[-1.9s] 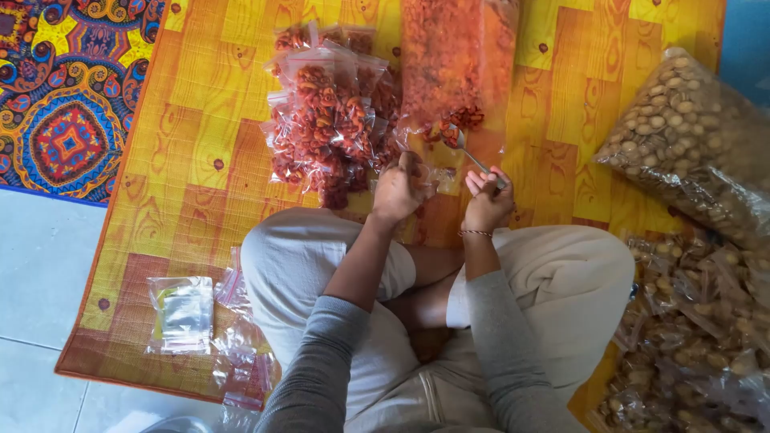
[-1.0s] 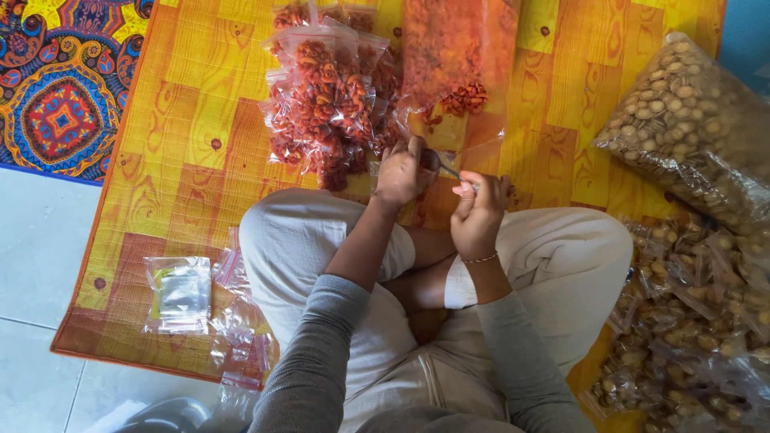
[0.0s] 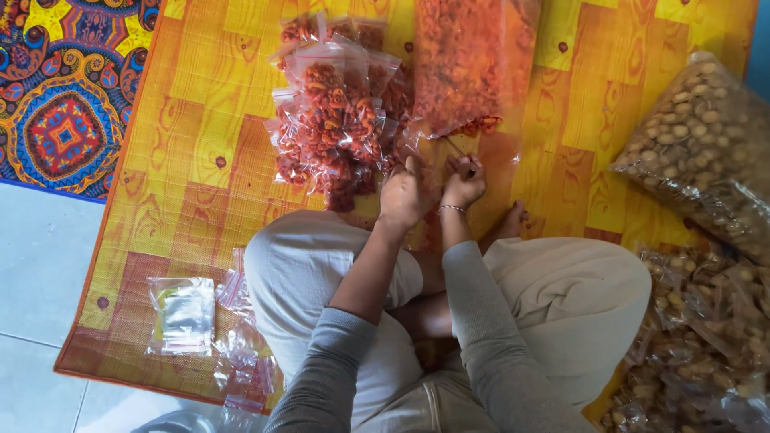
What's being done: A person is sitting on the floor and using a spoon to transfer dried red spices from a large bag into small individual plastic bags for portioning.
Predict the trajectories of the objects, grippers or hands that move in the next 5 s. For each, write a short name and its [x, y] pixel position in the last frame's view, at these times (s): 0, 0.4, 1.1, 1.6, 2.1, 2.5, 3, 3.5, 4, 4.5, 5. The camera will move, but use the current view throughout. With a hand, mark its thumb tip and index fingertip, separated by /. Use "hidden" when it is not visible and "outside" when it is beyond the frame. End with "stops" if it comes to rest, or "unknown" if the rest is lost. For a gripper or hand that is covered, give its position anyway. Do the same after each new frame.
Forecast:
metal spoon: [455, 148] [459, 153] [477, 199] [480, 200] [469, 160] [460, 143] [468, 145] [495, 169] [475, 200] [482, 169] [476, 103]
left hand: [440, 193]/[421, 172] [443, 195]/[421, 173] [437, 202]/[429, 173] [453, 207]/[441, 177] [449, 190]/[435, 167] [443, 193]/[435, 169] [446, 195]/[434, 170] [447, 202]/[433, 181] [445, 206]/[434, 179] [442, 197]/[428, 169] [440, 189]/[420, 165]
right hand: [467, 158]/[470, 154] [478, 169]/[479, 163] [519, 214]/[513, 207] [511, 228]/[509, 212] [479, 173]/[485, 171] [475, 157]/[477, 150] [489, 166]/[488, 161] [534, 191]/[530, 183] [522, 215]/[515, 209] [508, 206]/[505, 192] [458, 135]/[457, 123]

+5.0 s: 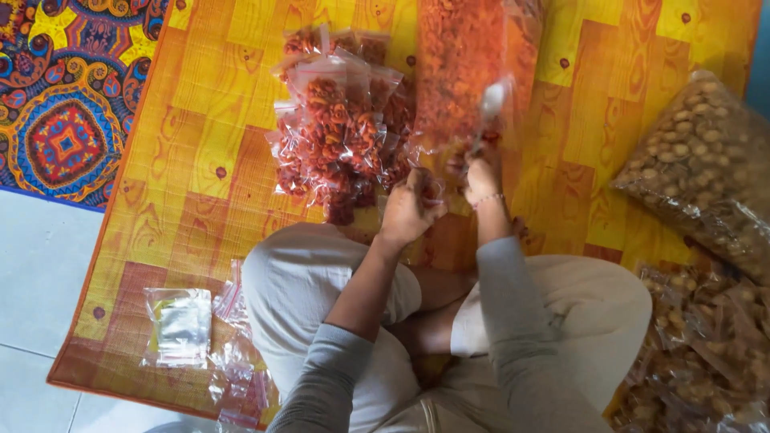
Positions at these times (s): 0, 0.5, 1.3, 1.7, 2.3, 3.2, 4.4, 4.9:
metal spoon: [486, 118] [511, 65] [487, 119] [467, 97] [465, 140] [462, 216] [465, 212] [478, 211]
small clear zip bag: [431, 190] [442, 193] [445, 195] [444, 193] [440, 200] [425, 218] [422, 216] [425, 211]
left hand: [450, 207]/[431, 181] [450, 211]/[436, 181] [454, 216]/[443, 188] [455, 212]/[442, 184] [455, 217]/[444, 188] [439, 228]/[428, 204] stops
right hand: [467, 150]/[467, 137] [506, 103]/[490, 103] [483, 144]/[493, 110] [465, 128]/[472, 98] [482, 180]/[486, 152] [495, 225]/[487, 220] [490, 223]/[485, 217] [518, 228]/[508, 223]

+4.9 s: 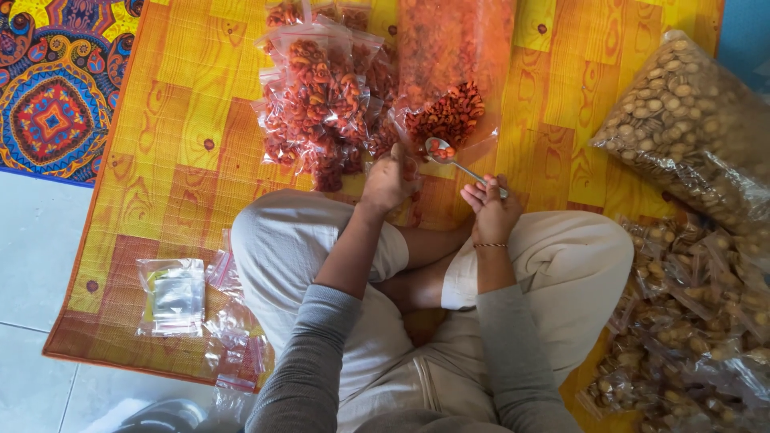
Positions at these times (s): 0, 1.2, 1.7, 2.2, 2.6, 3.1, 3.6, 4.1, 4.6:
metal spoon: [458, 166] [445, 174] [423, 175] [456, 164] [445, 163] [469, 161] [446, 172] [456, 148] hidden
small clear zip bag: [408, 168] [390, 141] [390, 140] [393, 143] [395, 145] [415, 161] [419, 160] [411, 151] [420, 153]
left hand: [422, 185]/[408, 160] [409, 160]/[389, 143] [404, 161]/[385, 145] [409, 164]/[390, 147] [411, 166]/[394, 147] [425, 176]/[412, 152] [429, 175]/[416, 146] [437, 160]/[415, 135] [440, 167]/[423, 139]
right hand: [497, 179]/[487, 176] [466, 193]/[461, 188] [451, 195]/[444, 189] [480, 175]/[477, 171] [468, 178]/[463, 173] [506, 176]/[496, 172] [470, 183]/[466, 176] [482, 168]/[479, 163] [427, 165]/[439, 158]

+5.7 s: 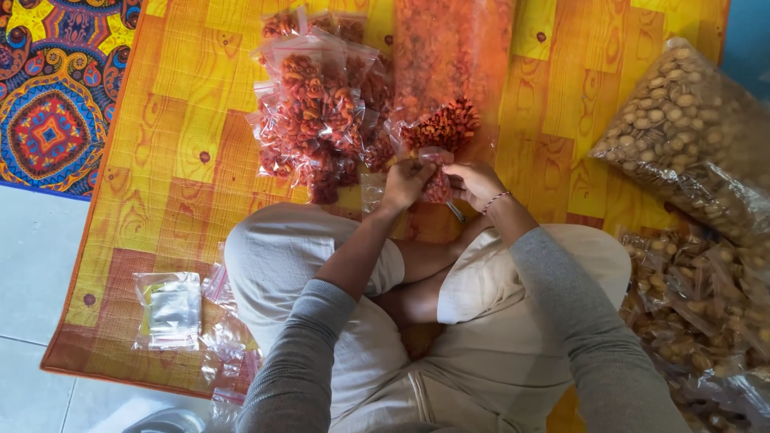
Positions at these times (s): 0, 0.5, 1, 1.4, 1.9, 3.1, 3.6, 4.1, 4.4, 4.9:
small clear zip bag: [436, 176] [435, 178] [435, 177] [430, 165] [436, 169] [436, 171] [433, 173] [438, 183] [441, 185] [446, 188]
left hand: [432, 165]/[428, 169] [426, 166]/[427, 183] [430, 166]/[430, 169] [424, 156]/[436, 152] [429, 159]/[432, 150] [432, 158]/[430, 152] [437, 165]/[440, 162] stops
right hand: [442, 168]/[445, 164] [435, 163]/[441, 166] [437, 168]/[442, 167] [437, 160]/[442, 147] [450, 162]/[451, 155] [447, 157]/[446, 149] [440, 162]/[439, 160] [448, 161]/[452, 161] [454, 160]/[456, 156] [447, 164]/[447, 160]

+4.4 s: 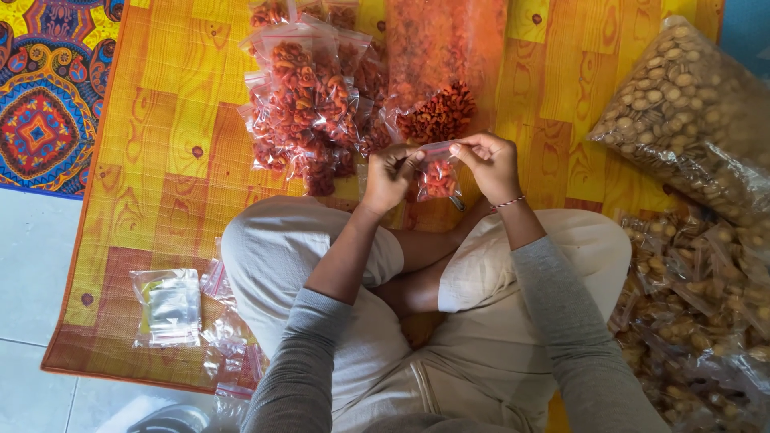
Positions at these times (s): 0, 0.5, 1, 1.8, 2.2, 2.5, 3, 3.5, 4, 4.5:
small clear zip bag: [438, 173] [443, 177] [437, 152] [405, 155] [317, 161] [266, 189] [270, 179] stops
small clear zip bag: [362, 180] [362, 180] [362, 180] [362, 180] [362, 180] [362, 180] [369, 183] [426, 170] [424, 171] [423, 179]
left hand: [425, 152]/[429, 157] [428, 152]/[433, 156] [438, 168]/[433, 163] [410, 166]/[402, 156] [320, 169]/[314, 157] [281, 181]/[274, 174] [265, 162]/[247, 155] [420, 172]/[422, 174] [420, 177]/[423, 179] [427, 203]/[421, 167]
right hand: [450, 148]/[453, 144] [443, 152]/[443, 149] [441, 166]/[443, 155] [415, 165]/[418, 155] [339, 171]/[340, 160] [366, 181]/[361, 172] [377, 206]/[377, 204] [437, 179]/[437, 156] [432, 179]/[437, 158] [420, 190]/[424, 182]

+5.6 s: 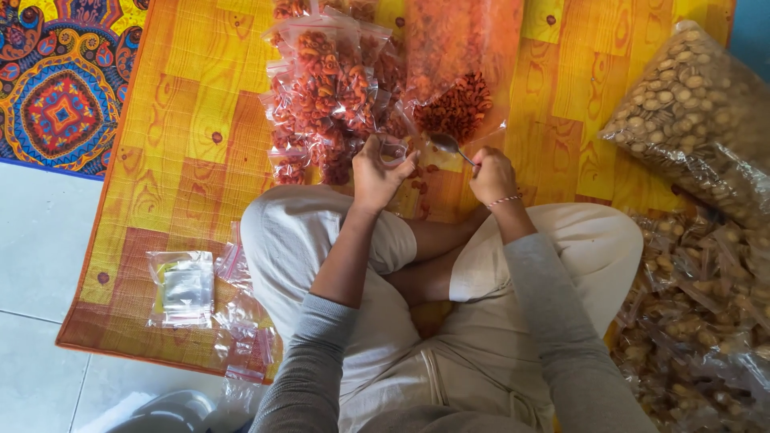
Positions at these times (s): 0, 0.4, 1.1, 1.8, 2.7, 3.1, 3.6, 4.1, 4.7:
metal spoon: [458, 152] [468, 142] [466, 165] [459, 159] [457, 153] [460, 164] [438, 176] [466, 167] [440, 170]
small clear zip bag: [392, 153] [395, 153] [404, 159] [406, 161] [407, 162] [410, 163] [414, 166] [406, 155] [405, 153]
left hand: [422, 156]/[400, 147] [423, 158]/[403, 147] [429, 169]/[408, 151] [430, 172]/[411, 153] [424, 177]/[408, 156] [422, 178]/[408, 154] [425, 178]/[410, 151] [431, 167]/[405, 153] [426, 166]/[400, 151]
right hand: [476, 169]/[474, 165] [481, 167]/[483, 161] [472, 173]/[474, 169] [466, 172]/[470, 166] [479, 167]/[496, 157] [493, 179]/[486, 172] [451, 189]/[444, 184] [478, 178]/[479, 170] [457, 185]/[454, 178]

